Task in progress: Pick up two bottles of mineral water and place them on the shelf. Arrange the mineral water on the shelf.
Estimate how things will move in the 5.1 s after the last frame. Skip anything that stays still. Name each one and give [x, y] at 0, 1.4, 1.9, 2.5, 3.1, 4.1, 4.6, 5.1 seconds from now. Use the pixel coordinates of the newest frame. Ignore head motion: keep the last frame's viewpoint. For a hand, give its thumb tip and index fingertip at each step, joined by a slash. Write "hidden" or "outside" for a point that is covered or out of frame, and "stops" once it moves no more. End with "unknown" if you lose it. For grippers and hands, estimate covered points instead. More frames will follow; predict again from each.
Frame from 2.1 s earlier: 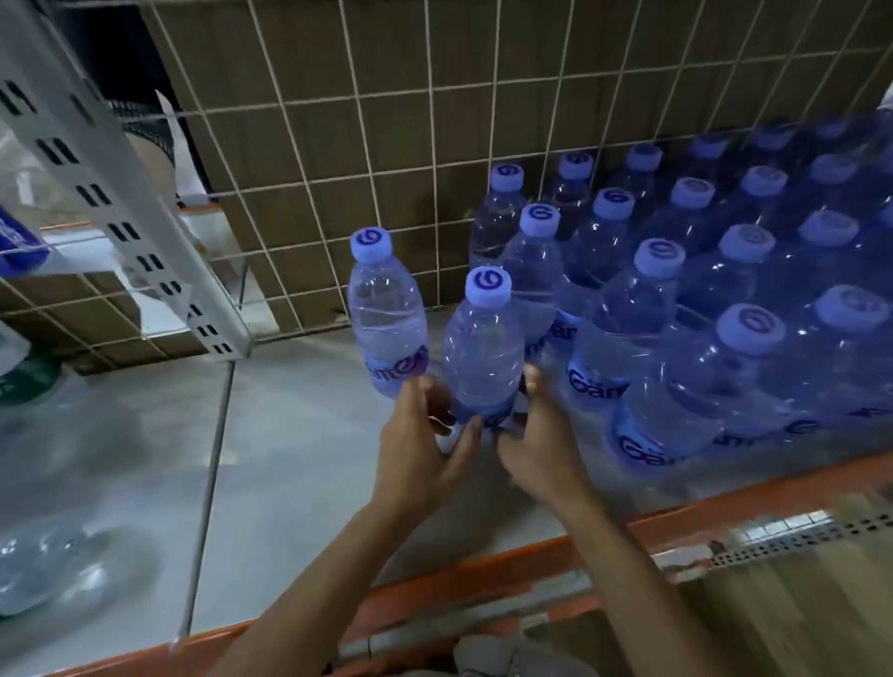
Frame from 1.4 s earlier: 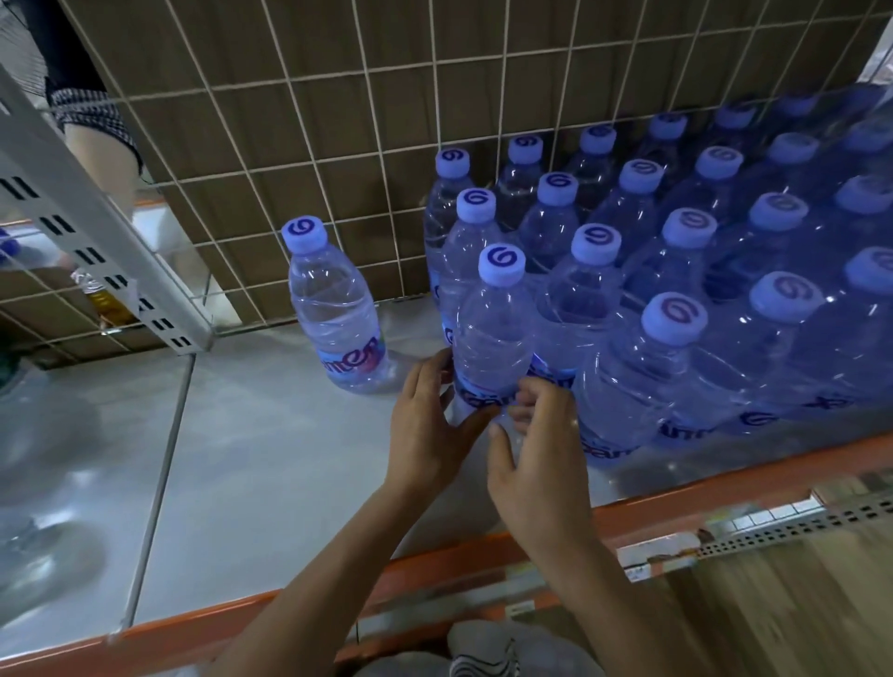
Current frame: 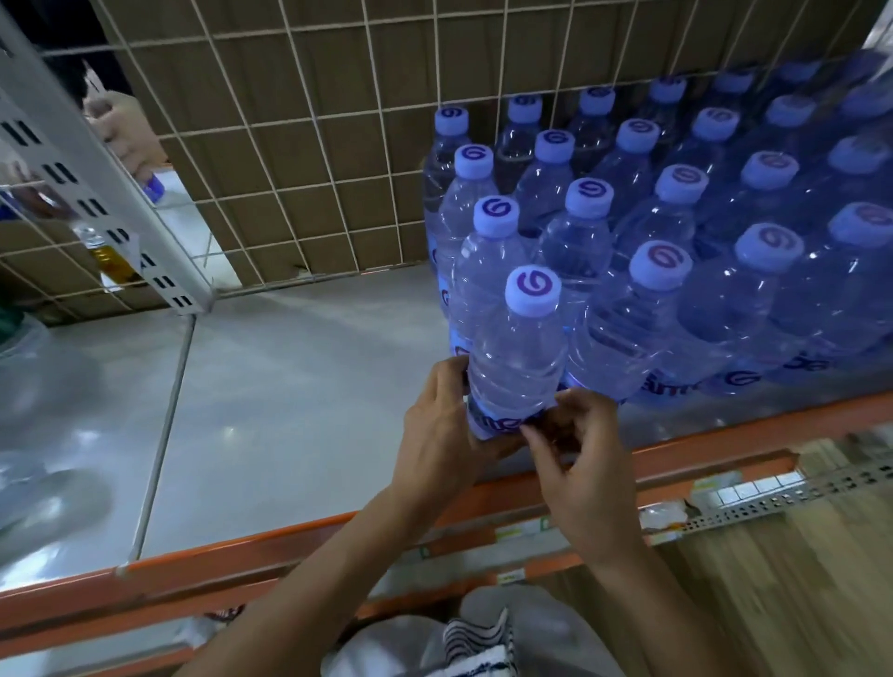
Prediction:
blue-capped water bottle: [516, 356] hidden hidden [522, 381] [522, 381] hidden hidden hidden
blue-capped water bottle: hidden outside outside [287, 252] [378, 211] hidden hidden hidden
left hand: [534, 428]/[483, 362] outside outside [314, 304]/[306, 297] [392, 263]/[366, 241] outside outside outside
right hand: [522, 427]/[550, 401] outside outside [258, 197]/[246, 174] [359, 126]/[345, 108] outside outside outside

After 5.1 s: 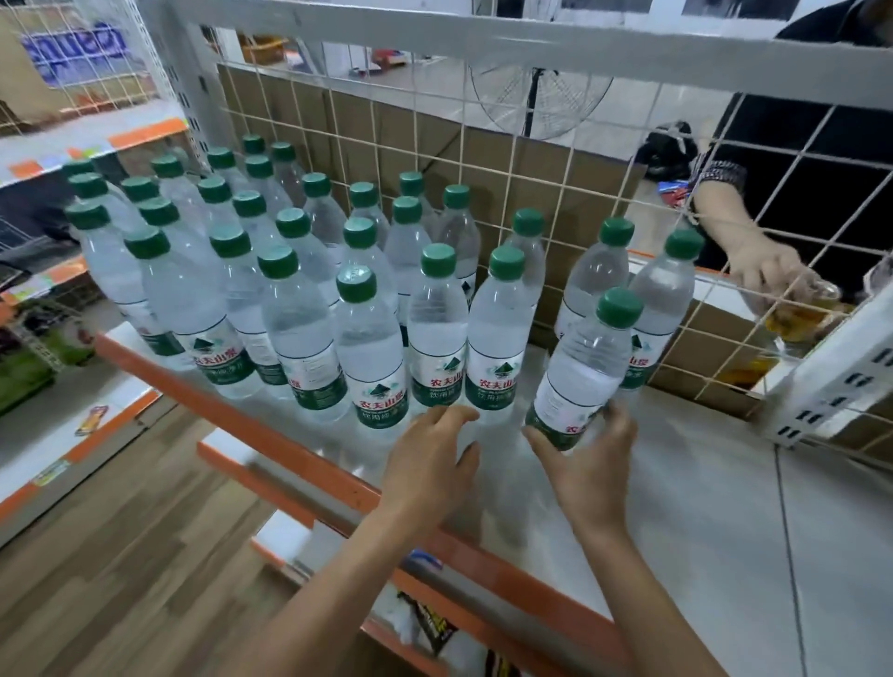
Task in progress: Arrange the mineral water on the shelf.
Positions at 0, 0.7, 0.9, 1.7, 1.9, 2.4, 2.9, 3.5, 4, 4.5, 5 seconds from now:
green-capped water bottle: [583, 374] [349, 375] hidden hidden hidden hidden hidden hidden hidden hidden hidden
green-capped water bottle: hidden [75, 203] [75, 203] [79, 205] [123, 198] [201, 174] [195, 166] [218, 178] [205, 171] [179, 145] [179, 145]
green-capped water bottle: hidden hidden hidden hidden [244, 190] [244, 190] [244, 190] [228, 176] [213, 169] [103, 107] [103, 107]
green-capped water bottle: hidden [172, 198] [172, 198] [172, 198] [172, 198] [172, 198] [172, 198] [172, 198] [172, 198] [144, 184] [138, 175]
left hand: [478, 434]/[477, 402] [109, 282]/[125, 283] [5, 220]/[20, 221] [99, 243]/[129, 196] [141, 236]/[167, 200] [244, 251]/[245, 229] [252, 245]/[244, 237] [249, 242]/[244, 233] [249, 239]/[243, 231] [199, 276]/[214, 255] [208, 264]/[221, 234]
right hand: [529, 428]/[592, 396] [170, 312]/[166, 290] [48, 221]/[49, 196] [148, 108]/[158, 94] [128, 111]/[143, 104] [206, 132]/[206, 127] [214, 134]/[208, 131] [232, 147]/[257, 136] [241, 146]/[247, 135] [152, 170]/[137, 162] [158, 146]/[187, 150]

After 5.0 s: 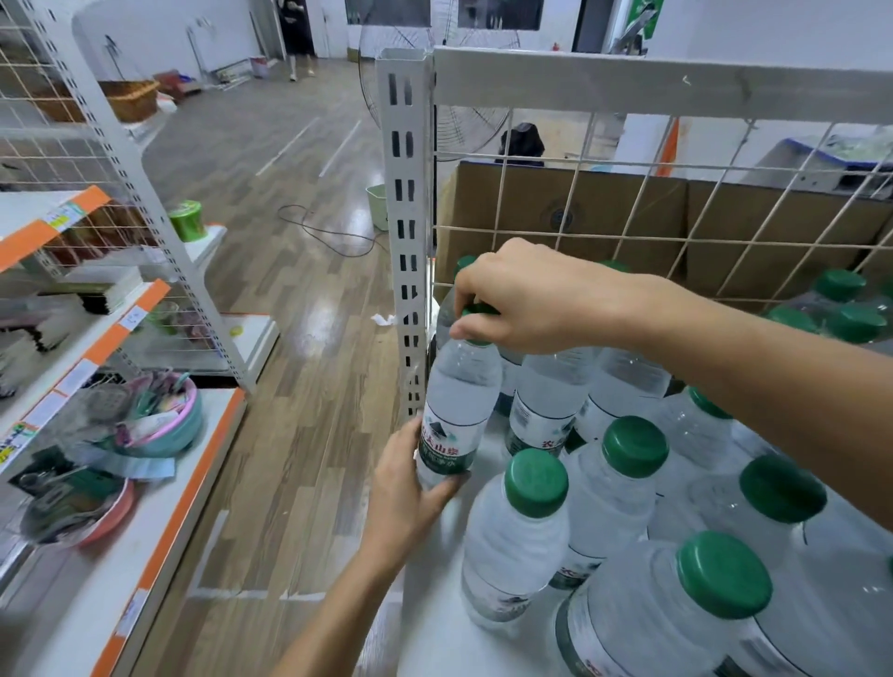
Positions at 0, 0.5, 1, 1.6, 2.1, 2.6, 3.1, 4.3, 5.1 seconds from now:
green-capped water bottle: [459, 398] [467, 386] [477, 382] [477, 381] [478, 344] stops
green-capped water bottle: [548, 398] [548, 398] [549, 392] [546, 389] [553, 363] stops
green-capped water bottle: [513, 542] [513, 542] [513, 542] [513, 542] [508, 529] [487, 447] [522, 449] stops
green-capped water bottle: [604, 503] [604, 503] [604, 503] [604, 503] [604, 503] [604, 503] [598, 509] [575, 450] [588, 466]
green-capped water bottle: [649, 614] [649, 614] [649, 614] [649, 614] [649, 614] [649, 614] [649, 614] [649, 614] [621, 609]
left hand: [471, 473]/[436, 413] [474, 462]/[451, 410] [478, 463]/[462, 415] [479, 465]/[458, 407] [425, 560]/[463, 520] [490, 526]/[462, 464] [488, 536]/[434, 477] [474, 529]/[428, 486] outside/[593, 602]
right hand: [439, 329]/[469, 318] [450, 318]/[443, 308] [559, 359]/[535, 326] [536, 342]/[531, 311] [491, 494]/[466, 463] [477, 405]/[458, 384] [639, 542]/[560, 463] [614, 394]/[568, 345] [637, 597]/[600, 494]

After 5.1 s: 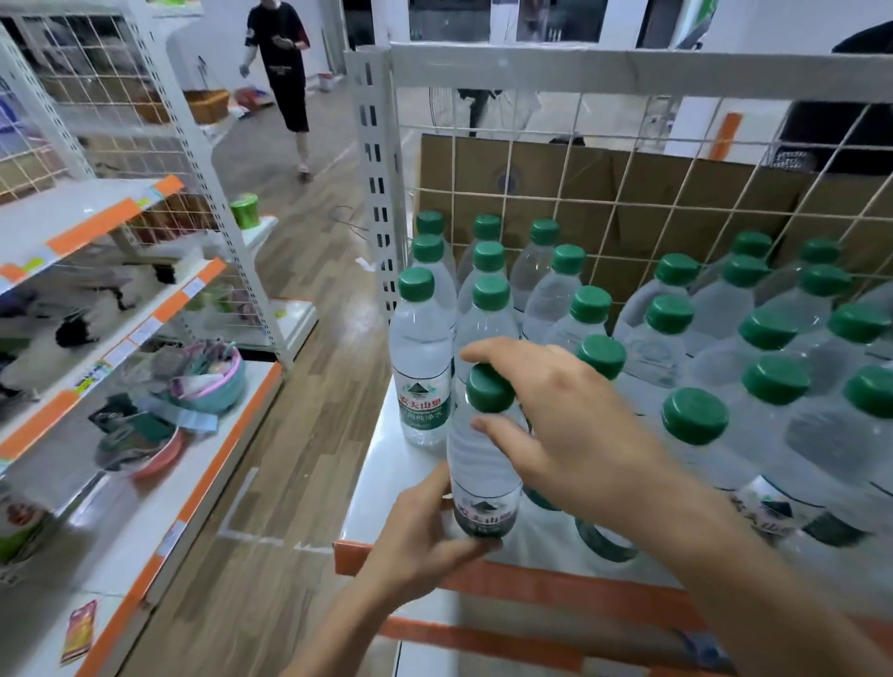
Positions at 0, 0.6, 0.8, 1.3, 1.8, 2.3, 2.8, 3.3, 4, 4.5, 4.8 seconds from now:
green-capped water bottle: [486, 454] [408, 403] [408, 400] [406, 399] stops
green-capped water bottle: [597, 377] [597, 377] [597, 377] [597, 377] [529, 430] [475, 414] stops
left hand: [497, 539]/[488, 473] [430, 480]/[412, 434] [422, 477]/[405, 427] [410, 471]/[372, 428] [477, 525]/[468, 491] [460, 499]/[446, 488] [474, 496]/[472, 489] [594, 370]/[605, 328] [595, 347]/[580, 276] [596, 354]/[581, 283] [597, 364]/[586, 291]
right hand: [463, 407]/[447, 339] [405, 464]/[425, 408] [402, 461]/[419, 415] [578, 359]/[584, 308] [513, 360]/[526, 325] [442, 351]/[464, 318] [442, 339]/[481, 292] [585, 242]/[571, 213] [521, 244]/[527, 226] [543, 280]/[534, 264] [528, 271]/[534, 263]

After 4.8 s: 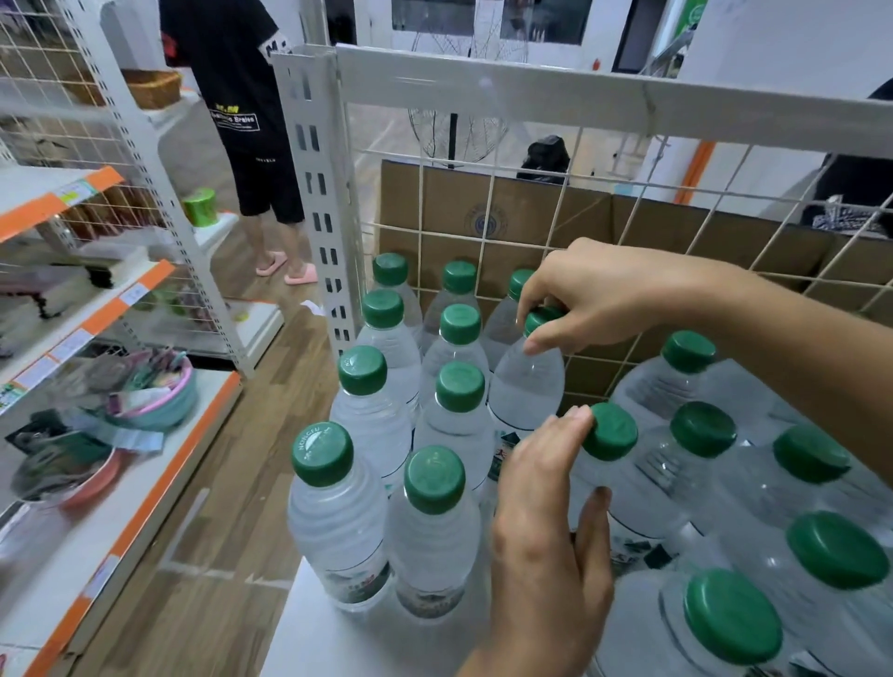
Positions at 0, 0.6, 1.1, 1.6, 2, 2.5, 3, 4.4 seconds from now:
green-capped water bottle: [527, 384] [526, 391] [527, 364] stops
green-capped water bottle: [600, 472] [600, 472] [552, 468] [544, 470] [618, 465] stops
green-capped water bottle: [677, 642] [677, 642] [677, 642] [677, 642] [640, 630] [547, 567] [532, 540] [524, 543]
green-capped water bottle: [656, 387] [656, 387] [656, 387] [656, 387] [656, 387] [656, 387] [656, 387] [624, 371]
left hand: [594, 485]/[586, 404] [592, 489]/[572, 407] [543, 585]/[532, 502] [527, 640]/[543, 554] outside/[638, 642] [522, 670]/[485, 594] [521, 657]/[521, 644] [604, 582]/[600, 513]
right hand: [508, 346]/[516, 330] [516, 354]/[502, 326] [554, 440]/[530, 396] [544, 416]/[525, 372] outside/[617, 576] [558, 609]/[571, 534] [512, 525]/[552, 476] [629, 343]/[612, 328]

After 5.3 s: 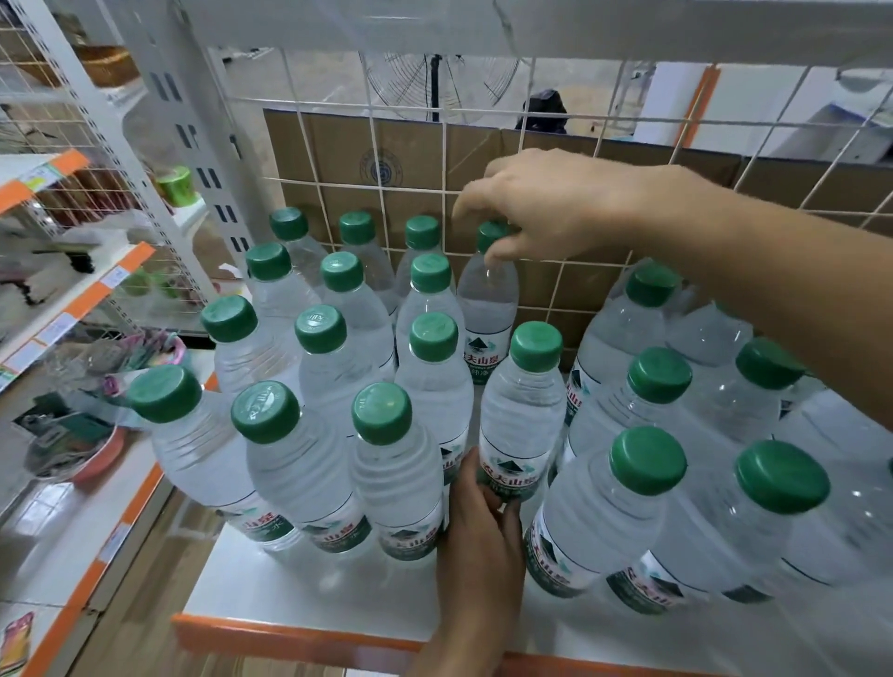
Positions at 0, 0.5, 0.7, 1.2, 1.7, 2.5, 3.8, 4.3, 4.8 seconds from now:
green-capped water bottle: [487, 300] [485, 274] stops
green-capped water bottle: [520, 415] [519, 389] [501, 358] [510, 347] stops
green-capped water bottle: [624, 416] [624, 416] [624, 416] [624, 416] [544, 421] [537, 407] stops
green-capped water bottle: [597, 516] [597, 516] [597, 516] [590, 509] [585, 506] [520, 504] [493, 475] [486, 480] [486, 480]
left hand: [515, 500]/[478, 437] [512, 490]/[514, 465] [494, 483]/[500, 428] [527, 564]/[568, 480] [595, 596]/[562, 499] [541, 571]/[486, 498] [557, 580]/[546, 569] [599, 515]/[611, 495] [493, 595]/[450, 545]
right hand: [479, 252]/[454, 212] [516, 352]/[494, 321] [493, 316]/[474, 288] [570, 352]/[526, 326] [542, 393]/[517, 348] [543, 543]/[505, 427] [543, 420]/[486, 362] [619, 321]/[586, 261] [494, 393]/[502, 385]

